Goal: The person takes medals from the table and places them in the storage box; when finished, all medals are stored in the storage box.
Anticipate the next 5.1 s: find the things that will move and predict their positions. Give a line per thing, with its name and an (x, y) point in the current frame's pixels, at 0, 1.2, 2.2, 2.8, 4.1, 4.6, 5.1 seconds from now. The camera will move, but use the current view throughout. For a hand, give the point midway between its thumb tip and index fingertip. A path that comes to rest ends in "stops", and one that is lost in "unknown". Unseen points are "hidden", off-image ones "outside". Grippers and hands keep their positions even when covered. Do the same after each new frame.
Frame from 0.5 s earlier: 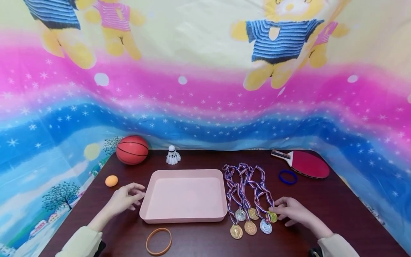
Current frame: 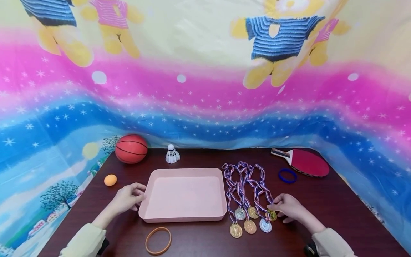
bright gold medal with striped ribbon: (272, 216) (274, 217) (276, 216) (276, 216) (247, 164) (225, 167) (222, 180)
right hand: (268, 205) (269, 207) (269, 205) (267, 202) (239, 147) (219, 151) (218, 166)

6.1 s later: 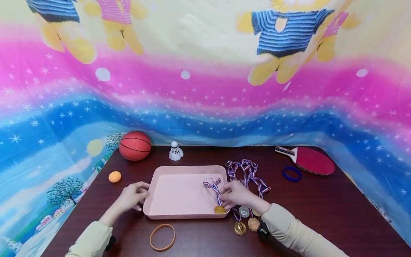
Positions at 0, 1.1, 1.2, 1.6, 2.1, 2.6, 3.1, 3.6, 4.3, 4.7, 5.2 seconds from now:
right hand: (216, 197) (223, 194) (225, 194) (248, 183) (267, 195) (265, 205) (260, 207) (260, 209) (264, 207) (263, 207) (263, 204)

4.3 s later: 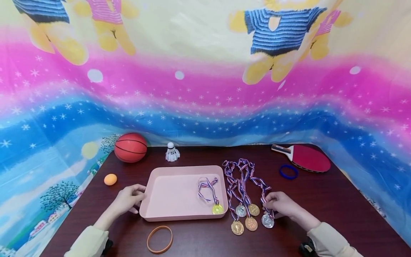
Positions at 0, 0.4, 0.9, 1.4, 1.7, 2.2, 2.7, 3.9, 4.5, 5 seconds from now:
silver medal with striped ribbon: (268, 221) (268, 222) (270, 220) (271, 205) (271, 192) (260, 173) (234, 159) (205, 197) (206, 209) (207, 209)
right hand: (261, 206) (260, 206) (260, 203) (262, 189) (264, 176) (255, 155) (227, 140) (201, 182) (200, 196) (201, 198)

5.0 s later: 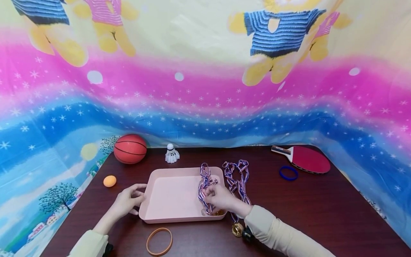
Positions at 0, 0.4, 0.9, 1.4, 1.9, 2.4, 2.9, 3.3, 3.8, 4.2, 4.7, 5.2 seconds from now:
pale gold medal with striped ribbon: (254, 212) (254, 212) (254, 212) (254, 212) (254, 212) (254, 212) (254, 212) (254, 212) (254, 212) (256, 212) (258, 210) (256, 202)
right hand: (200, 199) (205, 197) (203, 198) (204, 199) (207, 198) (217, 192) (249, 197) (245, 201) (244, 203) (246, 202) (249, 199) (250, 189)

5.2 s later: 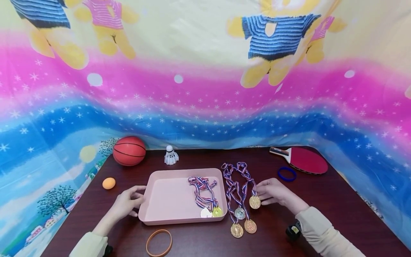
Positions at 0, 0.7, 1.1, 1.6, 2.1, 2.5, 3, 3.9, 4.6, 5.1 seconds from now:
pale gold medal with striped ribbon: (255, 202) (254, 182) (253, 174) (238, 169) (215, 167) (198, 170) (195, 199) (194, 213) stops
right hand: (249, 189) (250, 169) (251, 160) (237, 155) (213, 153) (198, 158) (193, 186) (193, 202) stops

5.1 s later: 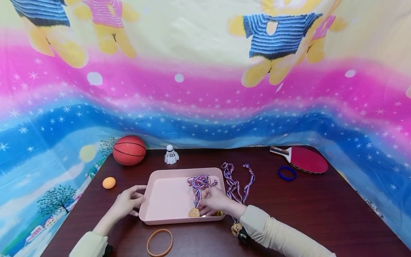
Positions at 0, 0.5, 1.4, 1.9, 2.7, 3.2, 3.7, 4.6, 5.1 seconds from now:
right hand: (196, 202) (196, 202) (219, 183) (241, 202) (243, 213) (244, 212) (246, 209) (244, 206) (245, 205)

